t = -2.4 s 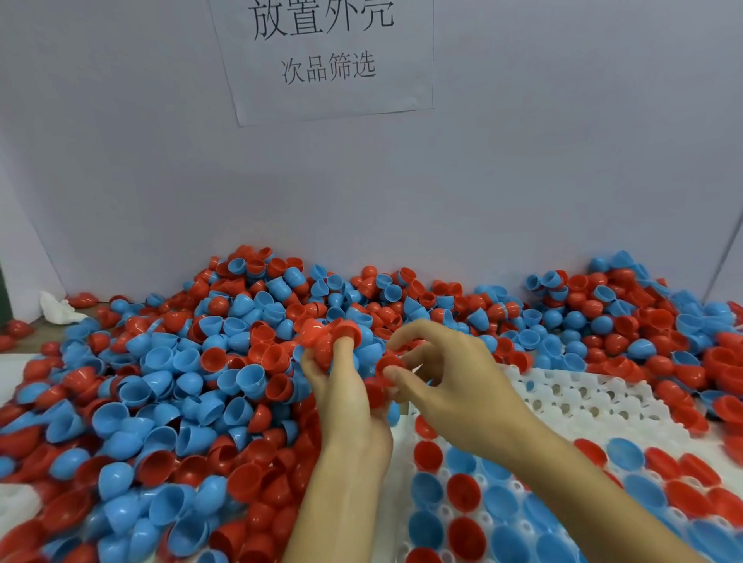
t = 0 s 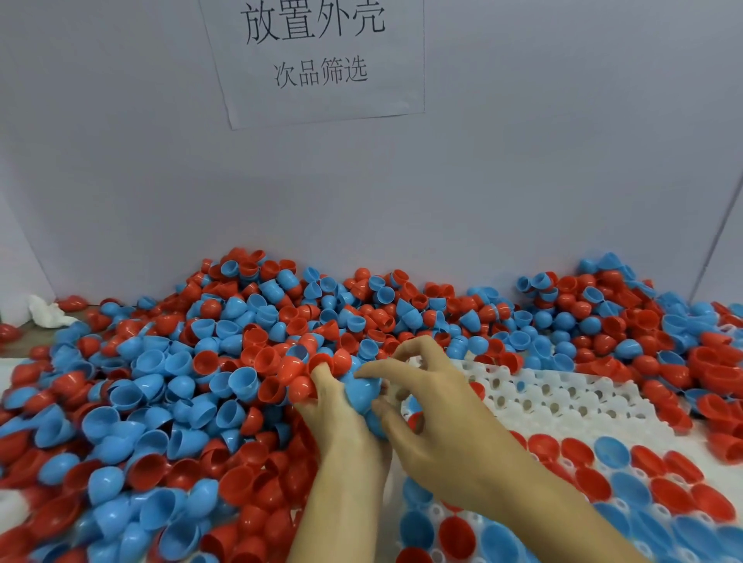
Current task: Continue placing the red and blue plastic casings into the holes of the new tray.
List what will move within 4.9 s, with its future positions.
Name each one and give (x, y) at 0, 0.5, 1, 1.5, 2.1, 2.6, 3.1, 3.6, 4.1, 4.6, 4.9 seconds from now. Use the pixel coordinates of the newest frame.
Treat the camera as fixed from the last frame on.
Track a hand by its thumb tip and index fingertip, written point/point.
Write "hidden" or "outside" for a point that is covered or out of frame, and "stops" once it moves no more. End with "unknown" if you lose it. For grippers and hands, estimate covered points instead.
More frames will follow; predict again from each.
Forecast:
handful of red and blue casings: hidden hidden (336, 369) (347, 345) (356, 340) (390, 343) (360, 349) (337, 354) (384, 351) (400, 346) (388, 345)
pair of blue casings: (365, 392) (391, 394) (419, 397) stops
pair of blue casings: hidden hidden hidden (385, 371) (501, 407) stops
pair of blue casings: hidden hidden hidden hidden hidden hidden (403, 395) (406, 399) (534, 400) (536, 413) (536, 413)

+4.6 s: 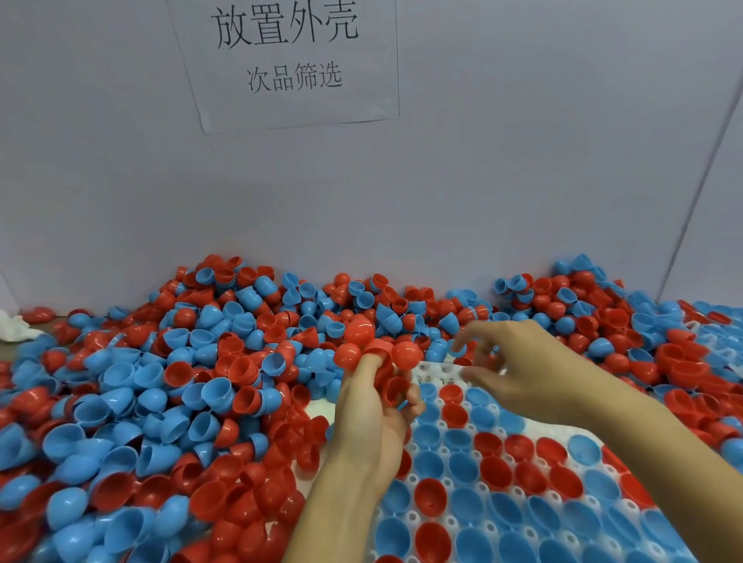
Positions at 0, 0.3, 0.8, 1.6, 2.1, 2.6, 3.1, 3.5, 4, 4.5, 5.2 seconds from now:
handful of red and blue casings: (376, 352) (364, 351) (351, 360) (380, 362) (353, 365) (370, 364) (394, 356) (360, 361) (385, 365) (429, 379) hidden
pair of red casings: hidden (391, 379) (511, 279) (427, 320) (387, 374) (501, 362) (535, 413) stops
pair of red casings: hidden hidden hidden hidden hidden hidden hidden (417, 364) (433, 379) (561, 414) (563, 415)
pair of red casings: hidden hidden hidden hidden hidden hidden hidden hidden hidden (433, 382) (481, 394)
left hand: (388, 347)/(404, 359) (379, 344)/(411, 344) (365, 360)/(383, 353) (400, 359)/(407, 347) (356, 360)/(363, 350) (386, 362)/(394, 350) (413, 355)/(420, 350) (375, 347)/(413, 345) (396, 361)/(416, 367) (434, 390)/(428, 384) (472, 407)/(487, 419)
right hand: (458, 374)/(450, 363) (381, 383)/(384, 368) (507, 277)/(516, 265) (430, 312)/(420, 310) (391, 388)/(385, 399) (502, 359)/(488, 361) (525, 369)/(520, 381) (438, 360)/(430, 368) (429, 372)/(432, 384) (576, 409)/(569, 413) (478, 402)/(475, 417)

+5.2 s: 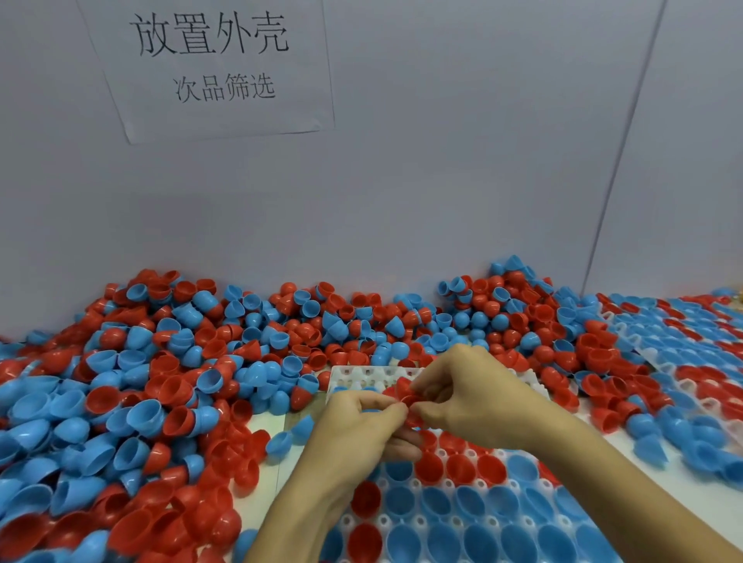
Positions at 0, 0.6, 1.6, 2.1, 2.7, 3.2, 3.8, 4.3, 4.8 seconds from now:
handful of red and blue casings: hidden hidden (273, 278) (264, 313) (245, 381) (246, 378) (241, 374) (239, 382) (242, 388)
pair of red casings: (404, 395) (519, 405) (521, 412) stops
pair of blue casings: hidden hidden hidden (312, 344) (290, 350) (328, 312) (342, 379) hidden hidden
left hand: (403, 407)/(416, 417) (301, 325)/(308, 316) (271, 264)/(266, 266) unknown
right hand: (409, 402)/(405, 417) (533, 403)/(534, 409) (458, 351)/(442, 356) (329, 331)/(314, 341) (292, 349)/(272, 352) (322, 322)/(318, 306) (346, 372)/(336, 370) (272, 395)/(242, 370) (268, 374)/(257, 374)

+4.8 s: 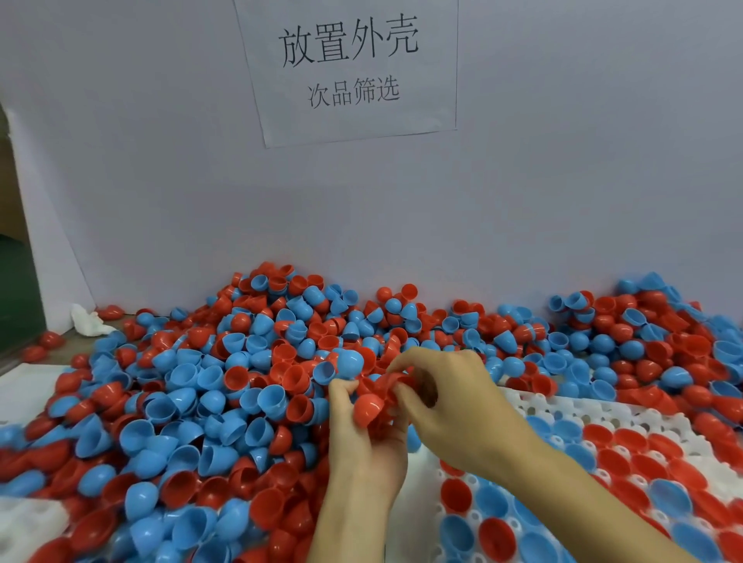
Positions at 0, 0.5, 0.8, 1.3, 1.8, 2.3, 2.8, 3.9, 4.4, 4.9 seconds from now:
handful of red and blue casings: (362, 387) (374, 386) (388, 388) (384, 377) (368, 386) (362, 386) (364, 391) (405, 385) (397, 386) (388, 387)
pair of red casings: (398, 384) (439, 374) (412, 228) hidden hidden hidden hidden hidden hidden hidden
pair of red casings: hidden hidden hidden (403, 404) (401, 429) (395, 433) (718, 453) hidden hidden hidden
pair of red casings: hidden hidden hidden hidden hidden hidden hidden (434, 394) (475, 374) (475, 394)
left hand: (371, 377)/(383, 382) (372, 381)/(376, 379) (384, 377)/(386, 366) (380, 373)/(387, 360) (372, 386)/(375, 365) (376, 377)/(399, 377) (378, 385)/(381, 383) (412, 393)/(410, 397) (403, 397)/(408, 394) (390, 390)/(397, 387)
right hand: (393, 378)/(382, 376) (456, 380)/(439, 387) (431, 268)/(429, 265) (403, 394)/(403, 424) (411, 436)/(394, 442) (409, 429)/(391, 426) (727, 447)/(696, 442) (439, 374)/(419, 372) (476, 358)/(458, 356) (485, 387)/(479, 397)

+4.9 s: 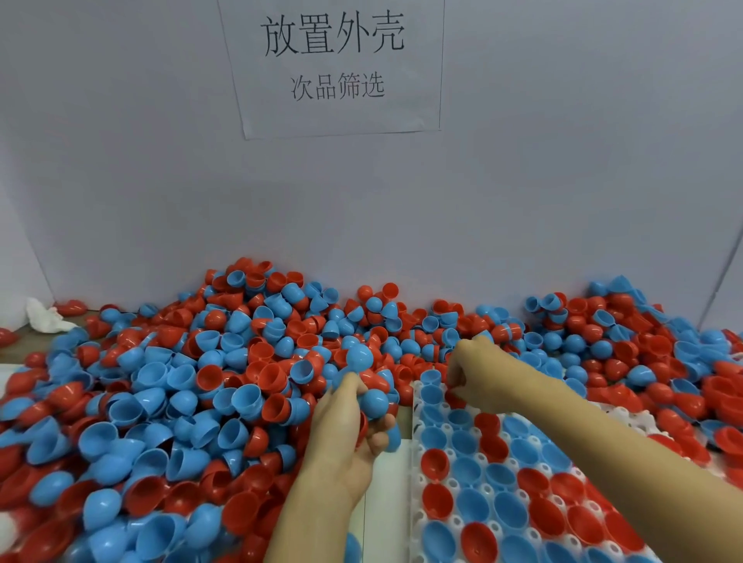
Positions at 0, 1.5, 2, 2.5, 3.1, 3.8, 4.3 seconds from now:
handful of red and blue casings: (368, 385) (386, 395) (390, 393) (399, 391) (413, 402) (415, 413) (406, 390)
pair of blue casings: hidden (489, 375) (486, 373) (482, 397) (486, 403) stops
pair of red casings: hidden hidden hidden (399, 365) (417, 360) (425, 370) (446, 359)
left hand: (370, 388)/(378, 386) (390, 385)/(396, 391) (389, 383)/(400, 383) (393, 380)/(402, 376) (412, 381)/(428, 389) (420, 376)/(432, 392) (447, 368)/(443, 353)
right hand: (464, 385)/(458, 396) (512, 381)/(489, 371) (483, 367)/(489, 371) (494, 391)/(465, 383) (420, 347)/(411, 337) (435, 372)/(420, 363) (454, 339)/(453, 363)

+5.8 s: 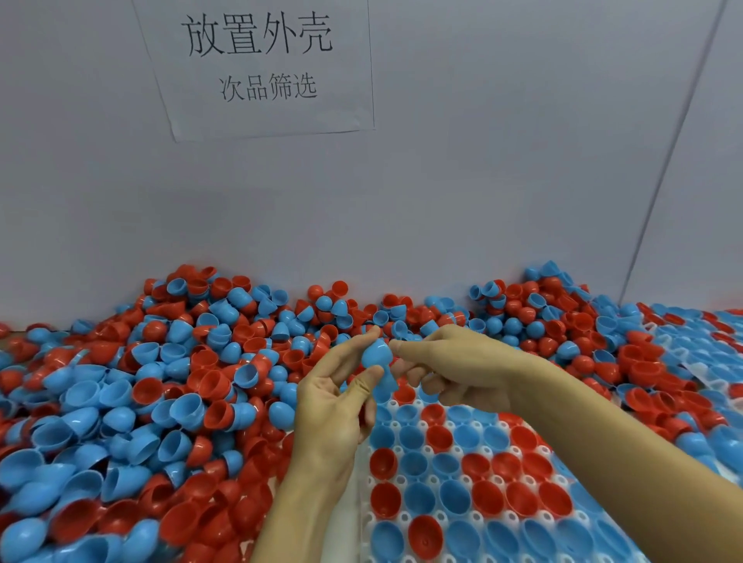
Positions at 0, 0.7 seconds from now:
pair of blue casings: (378, 366) (474, 387)
left hand: (382, 367)/(382, 334) (237, 328)/(250, 310)
right hand: (384, 345)/(393, 382) (478, 384)/(470, 387)

